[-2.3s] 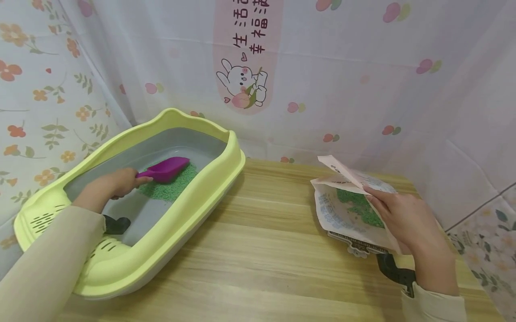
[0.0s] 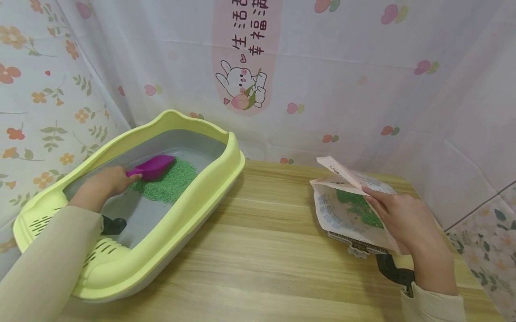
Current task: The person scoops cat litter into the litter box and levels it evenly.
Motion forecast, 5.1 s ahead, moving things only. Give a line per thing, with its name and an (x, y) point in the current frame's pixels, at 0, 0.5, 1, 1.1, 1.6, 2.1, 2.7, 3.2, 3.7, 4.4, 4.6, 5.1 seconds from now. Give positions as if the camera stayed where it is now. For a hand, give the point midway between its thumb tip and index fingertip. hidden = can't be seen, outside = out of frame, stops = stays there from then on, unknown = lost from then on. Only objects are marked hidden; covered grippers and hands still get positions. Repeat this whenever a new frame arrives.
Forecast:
purple plastic scoop: hidden (151, 173) (158, 176) (159, 177) (179, 188) (179, 189) (145, 168) (139, 173) (132, 178) (144, 187) (150, 190) (163, 202)

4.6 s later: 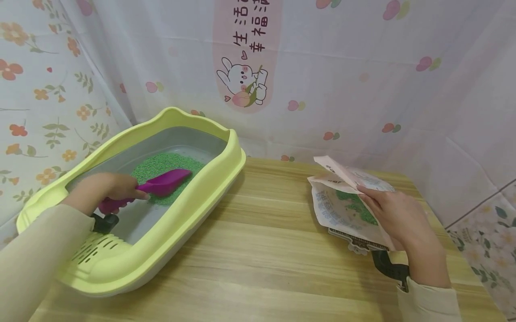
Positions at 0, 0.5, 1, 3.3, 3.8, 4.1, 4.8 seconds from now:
purple plastic scoop: (152, 187) (164, 199) (150, 218) (137, 189) (155, 199) (158, 207) (163, 177)
left hand: (141, 203) (161, 213) (168, 222) (125, 207) (141, 219) (145, 225) (150, 196)

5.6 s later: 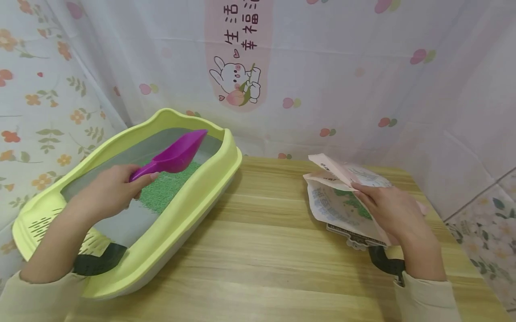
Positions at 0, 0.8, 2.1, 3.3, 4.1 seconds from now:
purple plastic scoop: (164, 162) (230, 181) (253, 187) stops
left hand: (153, 185) (220, 202) (249, 202) (251, 203) (294, 181)
right hand: (357, 191) (359, 190) (361, 188) (347, 204) (394, 227)

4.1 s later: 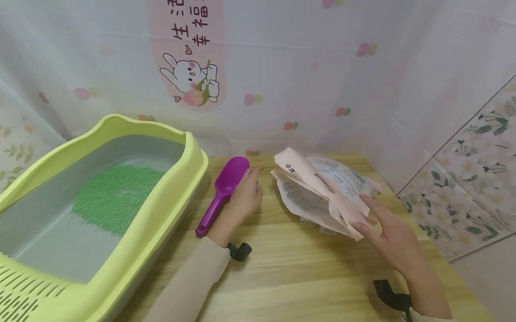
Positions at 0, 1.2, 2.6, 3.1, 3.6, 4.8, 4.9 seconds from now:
pink cat litter bag: (324, 192) (329, 188) stops
piano-pattern bag clip: (327, 231) (327, 231) (327, 231) (327, 231) (327, 231) (327, 231) (321, 222)
left hand: (263, 178) (285, 168) (286, 163) (288, 163) (315, 184) (316, 188) unknown
right hand: (358, 211) (378, 209) (382, 207) (382, 208) (381, 208) (329, 231) (328, 231)

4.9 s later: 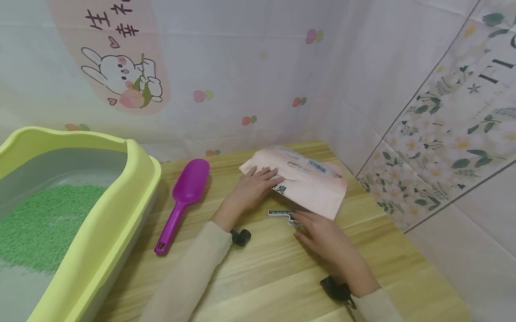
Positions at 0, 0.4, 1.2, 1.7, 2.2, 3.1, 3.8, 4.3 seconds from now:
piano-pattern bag clip: (289, 216) (288, 218) (284, 216) (280, 203) (275, 198) (277, 190) stops
right hand: (296, 225) (295, 222) (295, 222) (292, 213) (291, 205) (287, 197) stops

